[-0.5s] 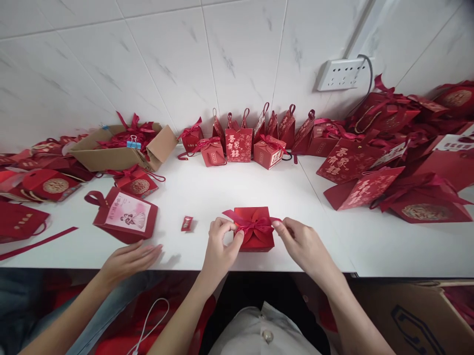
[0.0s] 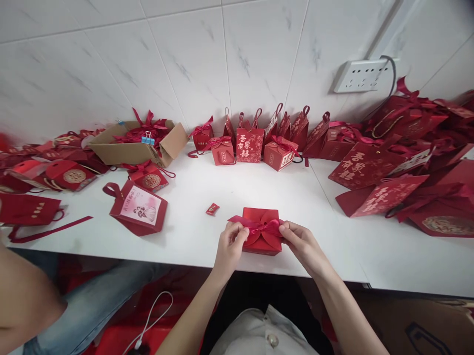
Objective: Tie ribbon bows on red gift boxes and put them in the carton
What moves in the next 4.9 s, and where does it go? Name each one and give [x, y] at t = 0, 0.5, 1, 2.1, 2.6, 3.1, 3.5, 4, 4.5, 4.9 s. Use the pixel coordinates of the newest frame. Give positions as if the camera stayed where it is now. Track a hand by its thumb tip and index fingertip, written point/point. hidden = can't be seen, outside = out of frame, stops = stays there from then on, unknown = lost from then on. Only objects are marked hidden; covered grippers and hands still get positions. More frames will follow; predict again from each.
small red wrapped candy: [213, 209] [213, 209] [232, 194] [275, 210] [105, 245] [100, 212] [100, 212] hidden hidden hidden
left hand: [246, 227]/[237, 242] [230, 220]/[228, 222] [231, 202]/[230, 195] [268, 216]/[268, 203] [110, 238]/[111, 240] [159, 249]/[166, 253] [240, 219]/[235, 228] [251, 228]/[247, 237] [252, 232]/[246, 242] [250, 232]/[244, 241]
right hand: [280, 223]/[286, 240] [287, 221]/[290, 234] [283, 224]/[288, 240] [316, 218]/[311, 237] unknown

